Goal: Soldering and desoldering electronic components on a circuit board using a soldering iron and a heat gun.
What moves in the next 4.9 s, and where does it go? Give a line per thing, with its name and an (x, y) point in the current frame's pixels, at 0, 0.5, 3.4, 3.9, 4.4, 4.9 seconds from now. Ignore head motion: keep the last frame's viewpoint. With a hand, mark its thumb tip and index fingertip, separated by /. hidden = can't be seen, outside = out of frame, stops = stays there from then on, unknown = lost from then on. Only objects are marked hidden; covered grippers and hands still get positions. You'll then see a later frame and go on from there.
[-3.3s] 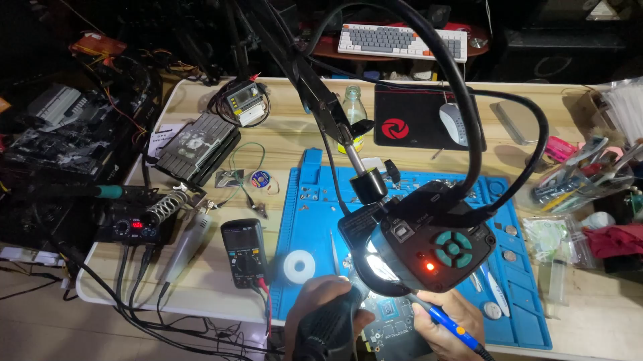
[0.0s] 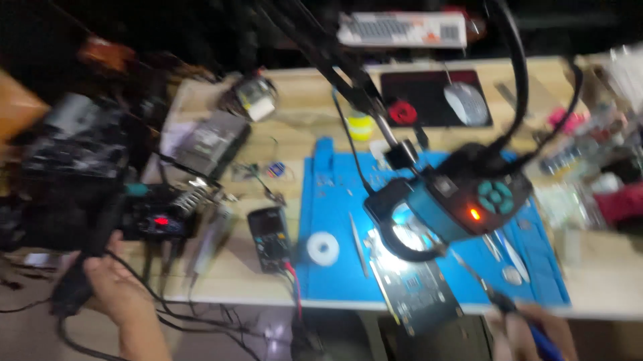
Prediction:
black heat gun handpiece: (88, 263) (92, 260) (106, 253) (115, 240) (122, 229) (125, 221)
blue-handled soldering iron: (512, 313) (505, 287) (482, 251) (511, 264) (496, 256) (489, 252)
left hand: (94, 258)/(78, 252) (95, 264)/(74, 267) (104, 269)/(84, 264) (132, 259)/(101, 243) (144, 258)/(125, 235) (109, 270)/(128, 221)
right hand: (512, 336)/(521, 310) (500, 277)/(496, 270) (493, 247)/(480, 260) (486, 243)/(479, 247) (474, 239)/(463, 240) (466, 238)/(458, 231)

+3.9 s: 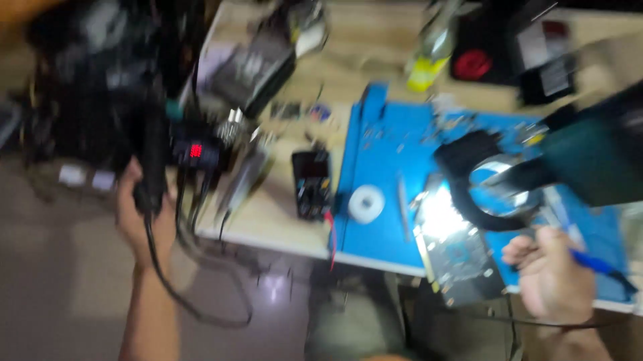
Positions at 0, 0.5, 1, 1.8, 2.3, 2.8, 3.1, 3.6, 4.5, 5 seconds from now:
black heat gun handpiece: (152, 165) (157, 155) (158, 150) (159, 161) (156, 162) stops
blue-handled soldering iron: (573, 255) (561, 244) (557, 238) (548, 238) (542, 236) (550, 237) (557, 243) (559, 252) (557, 245) (549, 247)
left hand: (165, 190)/(135, 168) (175, 191)/(158, 164) (139, 198)/(160, 150) (151, 203)/(156, 166) (158, 207)/(149, 180) unknown
right hand: (547, 229)/(536, 232) (540, 222)/(523, 221) (531, 220)/(522, 211) (522, 221)/(516, 212) (519, 222)/(513, 209) (522, 221)/(516, 227) (524, 218)/(523, 198) (521, 231)/(514, 233) (529, 226)/(525, 232) (520, 226)/(512, 232)

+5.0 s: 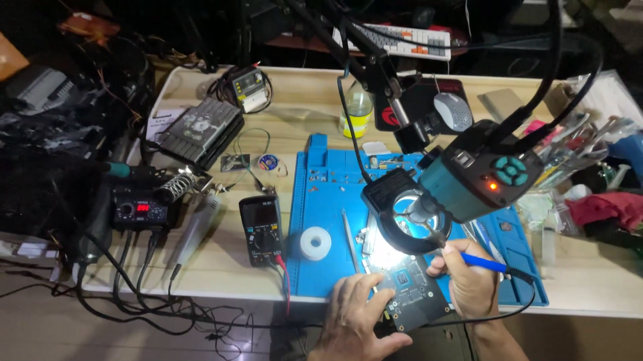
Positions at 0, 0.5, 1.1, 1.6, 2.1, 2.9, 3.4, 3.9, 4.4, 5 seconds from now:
blue-handled soldering iron: (472, 261) (466, 266) (465, 269) (458, 270) (455, 269) (456, 270) (454, 270) (455, 270) (477, 277) outside
left hand: (410, 342)/(391, 294) (413, 341)/(389, 298) (414, 339)/(389, 296) (411, 337)/(389, 297) (411, 333)/(393, 296) (411, 326)/(392, 296) (410, 333)/(394, 295) (411, 332)/(392, 296) (416, 341)/(392, 294) outside
right hand: (448, 246)/(442, 251) (442, 252)/(438, 253) (440, 256)/(437, 251) (435, 260)/(433, 253) (434, 261)/(432, 254) (433, 262)/(432, 254) (433, 262)/(433, 253) (435, 262)/(433, 254) (460, 263)/(455, 253) outside

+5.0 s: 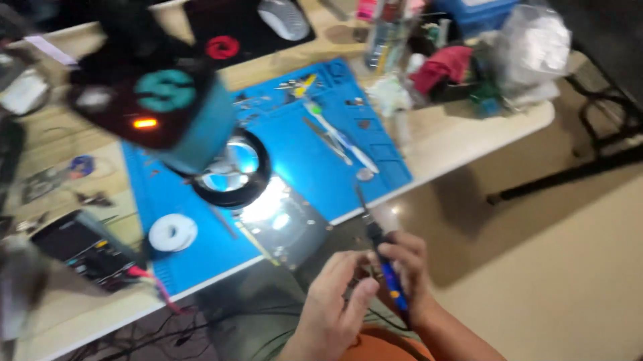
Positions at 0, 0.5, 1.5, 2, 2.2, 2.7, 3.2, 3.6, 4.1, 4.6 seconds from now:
blue-handled soldering iron: (385, 263) (377, 264) (363, 263) (361, 265) (355, 267) (352, 263) (350, 281) (361, 281) (368, 280) (371, 290)
yellow-handled brush: hidden hidden hidden hidden hidden (471, 268) (437, 319) (460, 264) (499, 244) (498, 238)
left hand: (372, 280)/(374, 256) (381, 273)/(387, 264) (354, 275)/(367, 272) (358, 274)/(363, 268) (359, 276)/(361, 271) (349, 272)/(364, 273) (348, 290)/(362, 291) (359, 291)/(368, 290) (367, 292)/(371, 295) (374, 300)/(369, 295)
right hand: (377, 263)/(389, 250) (411, 270)/(410, 257) (409, 6)/outside unknown

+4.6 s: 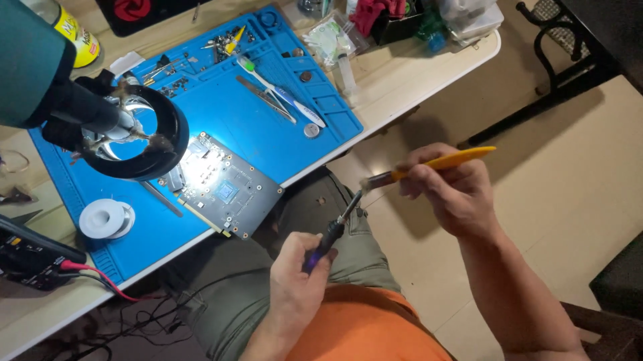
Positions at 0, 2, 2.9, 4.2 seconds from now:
blue-handled soldering iron: (325, 244) (323, 190) (378, 174) (283, 162)
yellow-handled brush: (430, 165) (363, 75) stops
metal tweezers: (263, 98) hidden (250, 84) (157, 197)
left hand: (329, 253)/(323, 248) (298, 208)/(290, 190) (268, 86)/(263, 87) (156, 187)/(137, 183)
right hand: (420, 165)/(409, 160) (339, 213)/(336, 206) (370, 180)/(381, 160) (266, 162)/(257, 151)

